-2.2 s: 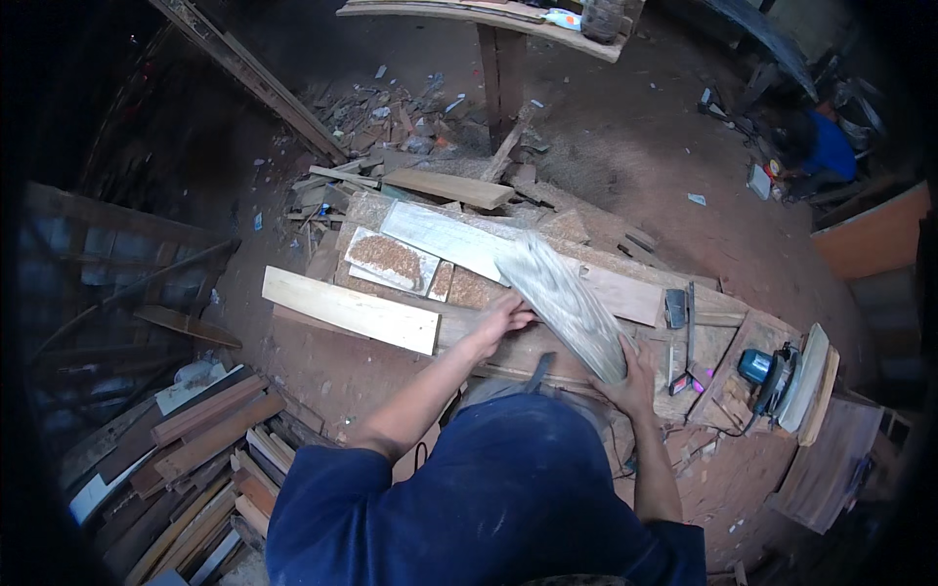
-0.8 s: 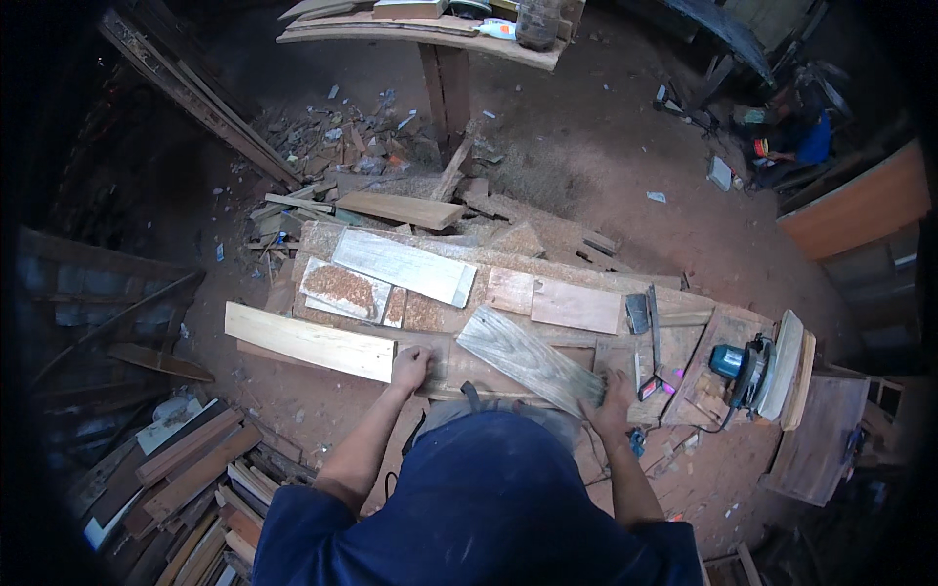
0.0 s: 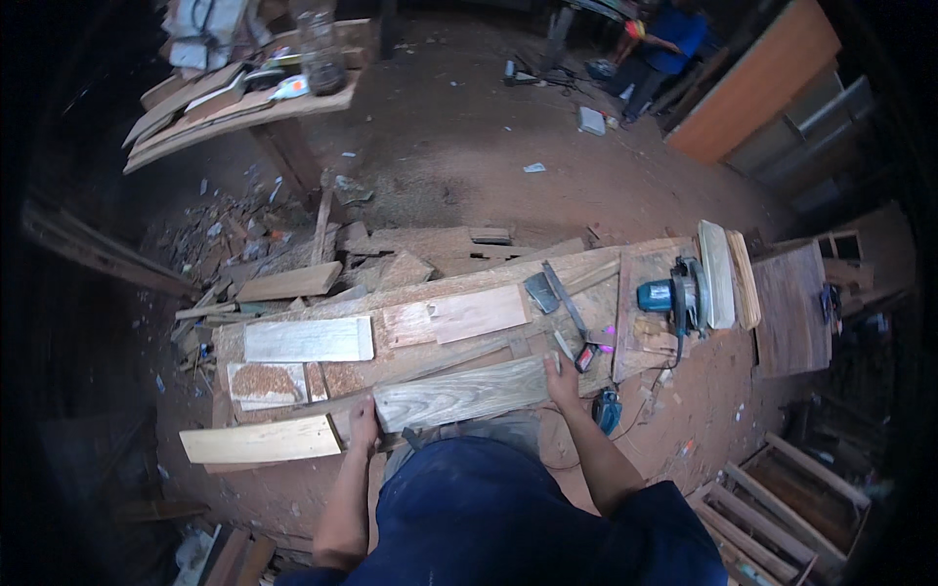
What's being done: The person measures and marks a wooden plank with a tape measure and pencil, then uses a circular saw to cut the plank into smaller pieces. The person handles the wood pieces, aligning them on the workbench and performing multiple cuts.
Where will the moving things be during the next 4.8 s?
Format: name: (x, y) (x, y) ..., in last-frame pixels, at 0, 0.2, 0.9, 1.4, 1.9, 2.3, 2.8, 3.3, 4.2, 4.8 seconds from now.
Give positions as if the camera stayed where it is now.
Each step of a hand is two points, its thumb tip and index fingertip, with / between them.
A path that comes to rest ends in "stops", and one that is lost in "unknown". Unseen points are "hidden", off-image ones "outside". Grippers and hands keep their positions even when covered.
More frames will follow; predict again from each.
grey wood-grain plank: (462, 393) (468, 397) (473, 394) (477, 393) (489, 396) stops
pink tape measure: (605, 347) (605, 347) (605, 347) (605, 347) (605, 347) (608, 331) (565, 371) (497, 394) (578, 349) (576, 348)
left hand: (371, 396)/(381, 406) (382, 411)/(388, 425) (386, 425)/(385, 417) (380, 430)/(382, 427) (357, 420)/(364, 436) (353, 436)/(359, 444) (428, 405)/(430, 408) (414, 402)/(416, 402) (470, 370)/(465, 359) (549, 362)/(548, 352)
right hand: (547, 354)/(551, 347) (546, 354)/(553, 345) (546, 351)/(540, 354) (544, 347)/(539, 353) (593, 352)/(599, 359) (589, 333)/(610, 329) (562, 362)/(563, 358) (499, 404)/(499, 384) (570, 360)/(571, 338) (562, 360)/(568, 341)

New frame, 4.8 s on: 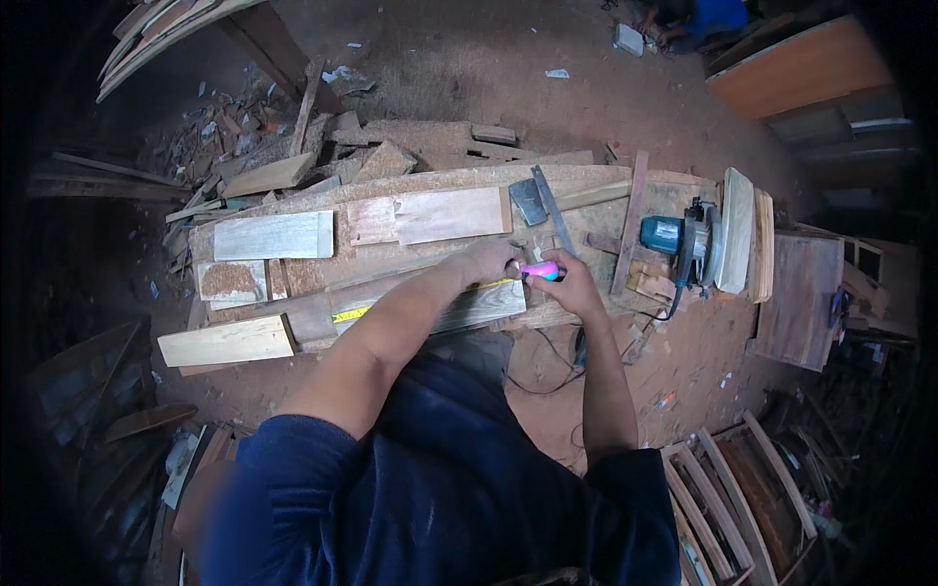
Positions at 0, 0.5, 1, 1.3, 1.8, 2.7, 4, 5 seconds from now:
grey wood-grain plank: (454, 311) (454, 311) (454, 311) (454, 311) (454, 311) (454, 311) (454, 311) (433, 300)
pink tape measure: (542, 271) (554, 272) (548, 273) (549, 271) (548, 271) (549, 271) (384, 246) (351, 257)
black pencil: hidden hidden (628, 316) (557, 318) (540, 318) (539, 316) (576, 280) (553, 351)
metal try square with red label: (554, 215) (554, 215) (554, 215) (554, 215) (554, 215) (554, 215) (560, 230) (536, 281)
left hand: (521, 279)/(523, 267) (525, 275)/(522, 267) (522, 276)/(522, 271) (520, 276)/(517, 269) (521, 276)/(516, 269) (521, 276)/(515, 269) (388, 262)/(378, 225) (467, 330)/(486, 276)
right hand: (533, 281)/(546, 259) (689, 348)/(700, 325) (613, 329)/(618, 331) (529, 301)/(533, 303) (518, 291)/(524, 293) (518, 292)/(524, 293) (565, 277)/(578, 284) (528, 345)/(528, 350)

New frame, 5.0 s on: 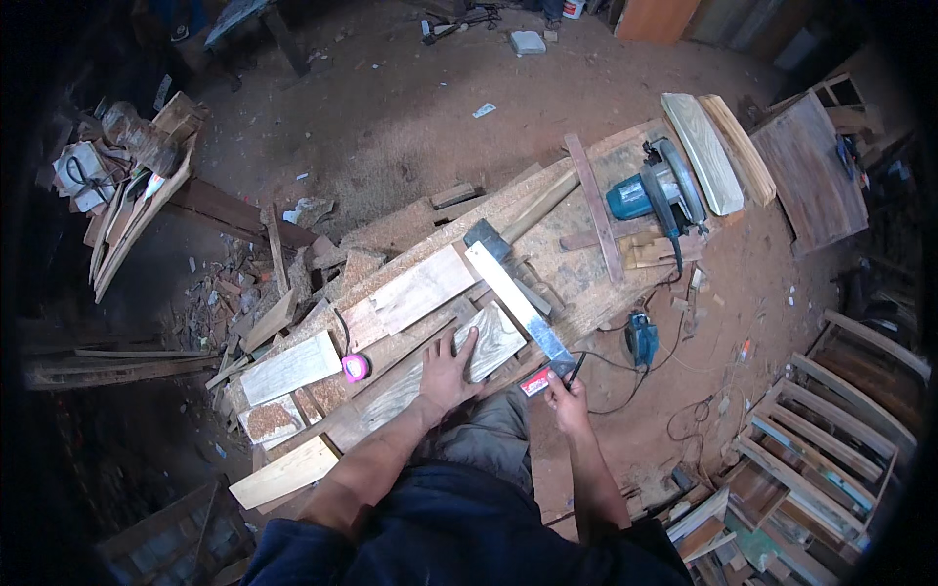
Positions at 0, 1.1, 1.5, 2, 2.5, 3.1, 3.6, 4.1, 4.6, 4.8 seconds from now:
grey wood-grain plank: (435, 374) (430, 375) (435, 370) (433, 373) (435, 374) (438, 369) (441, 366) (417, 384) (442, 381) (428, 389)
black pencil: (576, 369) (545, 355) (576, 343) (510, 290) (569, 335) (524, 261) (578, 311) (603, 290) (525, 231) (442, 246)
metal try square with red label: (525, 312) (485, 307) (486, 306) (487, 303) (490, 303) (504, 293) (515, 284) (557, 255) (456, 247) (410, 290)
left hand: (482, 387)/(474, 331) (511, 391)/(514, 337) stops
right hand: (549, 375)/(551, 380) (518, 360)/(522, 366) (574, 336)/(560, 347) (502, 292)/(500, 283) (551, 339)/(549, 334) (511, 274)/(514, 272) (561, 320)/(559, 321) (591, 290)/(586, 292) (512, 245)/(513, 243) (443, 256)/(442, 249)

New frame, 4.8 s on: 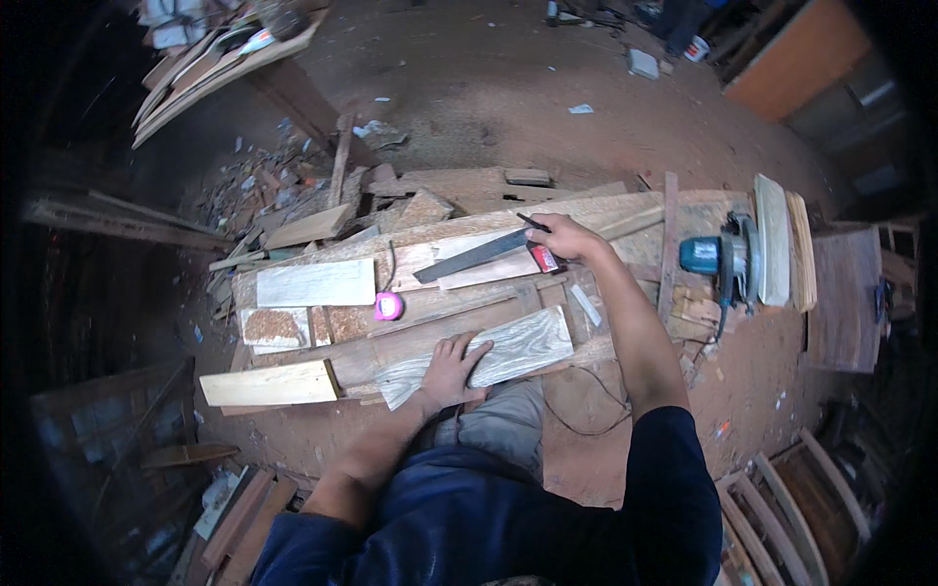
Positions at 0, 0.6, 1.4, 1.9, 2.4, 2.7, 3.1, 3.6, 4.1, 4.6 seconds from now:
grey wood-grain plank: (476, 356) (496, 354) (515, 343) (513, 344) (514, 340) (508, 342) (511, 346) stops
black pencil: (533, 224) (637, 263) (687, 301) hidden hidden hidden hidden hidden hidden hidden
metal try square with red label: (487, 252) (461, 258) stops
reddish wooden T-shaped guide: (670, 246) (670, 246) (678, 258) (554, 325) (542, 322) stops
left hand: (488, 391)/(494, 342) (502, 392)/(508, 342) (527, 377)/(511, 333) (540, 370)/(525, 326) (541, 381)/(538, 332) stops
right hand: (532, 234)/(531, 227) (625, 266)/(633, 262) (660, 316)/(675, 300) (572, 395)/(585, 379) (568, 376)/(570, 367) (570, 376)/(572, 366) (688, 416)/(694, 378) (685, 513)/(695, 501) (800, 491)/(824, 493) (903, 331)/(909, 353)

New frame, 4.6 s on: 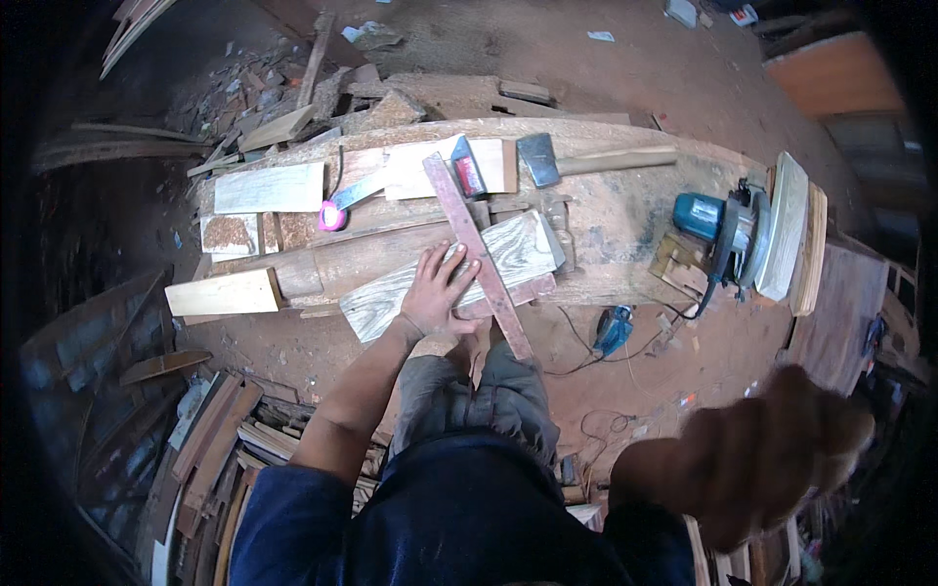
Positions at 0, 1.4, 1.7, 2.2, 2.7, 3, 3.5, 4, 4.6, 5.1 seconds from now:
teal circular saw: (723, 229) (737, 266) (651, 334) (594, 334) (580, 326) (585, 326) (580, 329) (582, 327) (579, 322) (584, 330)

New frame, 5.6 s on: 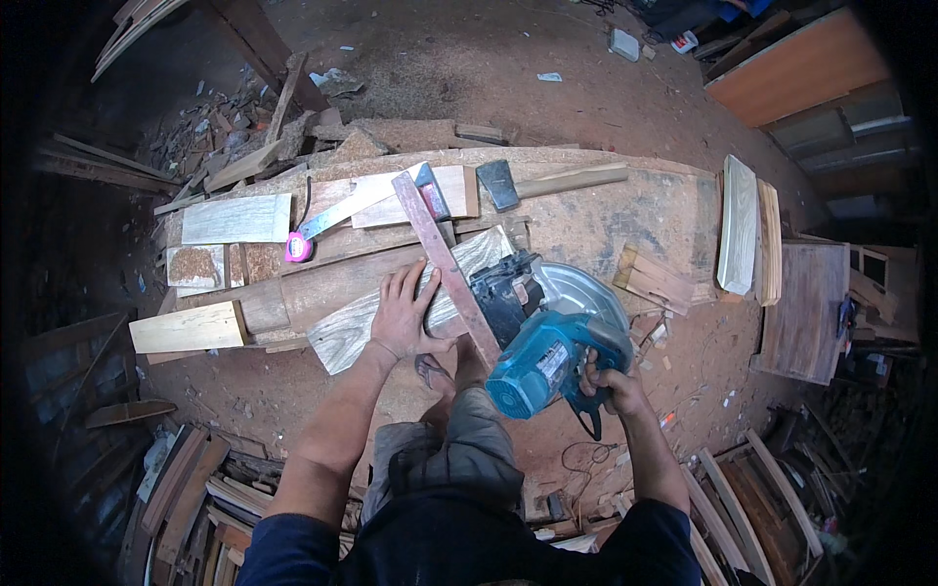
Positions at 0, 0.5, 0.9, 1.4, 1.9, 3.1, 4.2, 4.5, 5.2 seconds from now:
teal circular saw: (558, 337) (557, 335) (555, 334) (553, 329) (552, 325) (540, 305) (529, 284) (527, 280) (521, 268)
right hand: (596, 380)/(591, 356) (593, 376)/(591, 355) (594, 377)/(590, 350) (593, 373)/(587, 348) (591, 366)/(587, 344) (583, 340)/(580, 324) (577, 314)/(571, 304) (576, 309)/(570, 297) (571, 293)/(560, 275)

